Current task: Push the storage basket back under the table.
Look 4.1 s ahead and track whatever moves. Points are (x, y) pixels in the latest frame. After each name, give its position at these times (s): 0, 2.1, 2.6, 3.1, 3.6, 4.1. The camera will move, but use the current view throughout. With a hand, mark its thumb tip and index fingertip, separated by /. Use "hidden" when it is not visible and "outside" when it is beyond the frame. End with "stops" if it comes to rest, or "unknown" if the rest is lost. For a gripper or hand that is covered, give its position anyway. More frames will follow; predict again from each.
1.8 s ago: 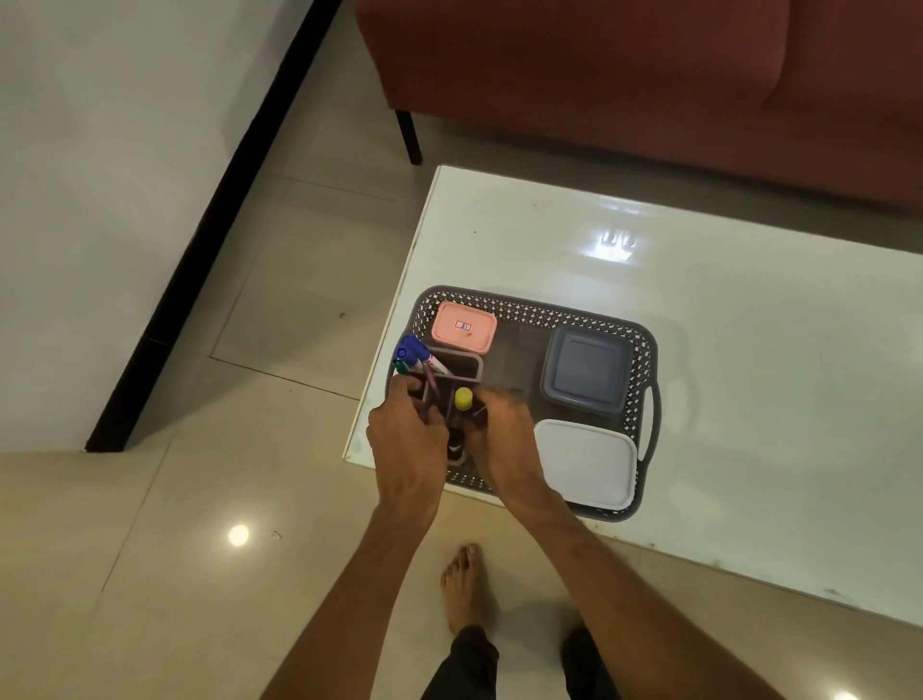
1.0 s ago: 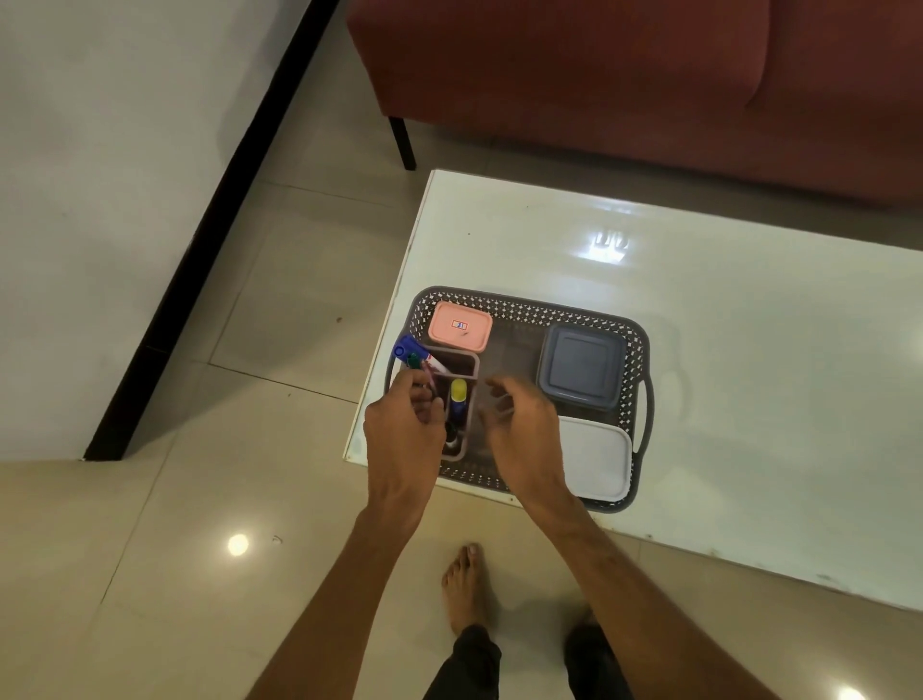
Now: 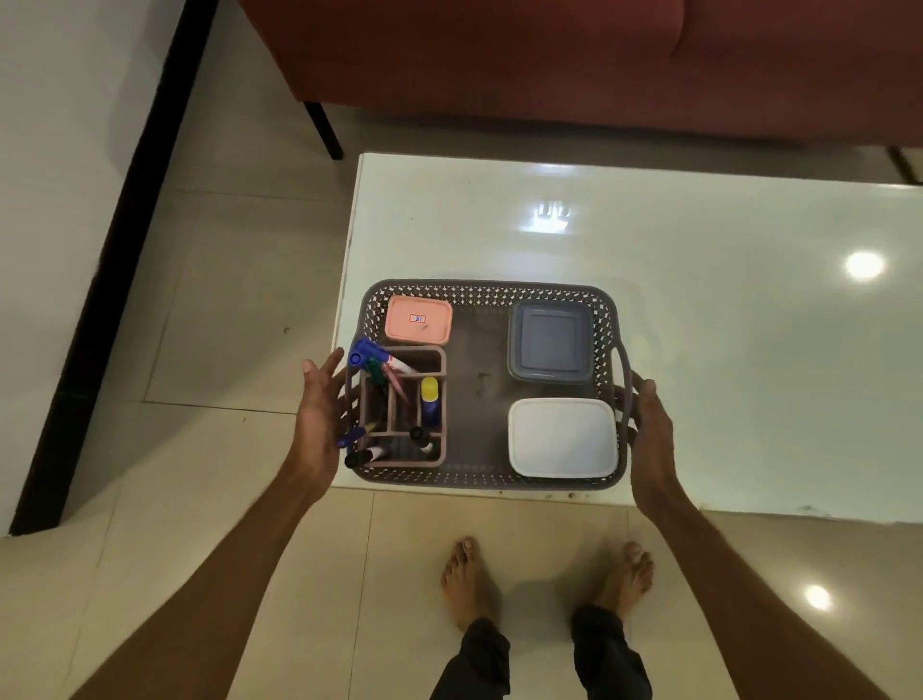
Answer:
pink pen: (395, 382) (414, 520) (431, 473) hidden hidden hidden
blue glue stick with yellow cap: (430, 397) (434, 525) (448, 473) (451, 463) hidden hidden
gray storage basket with pen holder and boxes: (485, 385) (472, 511) (480, 466) (478, 471) hidden hidden
left hand: (311, 363)/(349, 353) (388, 505)/(399, 495) (384, 467)/(397, 460) (389, 484)/(406, 475) unknown
right hand: (648, 382)/(621, 370) (555, 523)/(552, 504) (559, 482)/(559, 474) (549, 489)/(538, 485) unknown

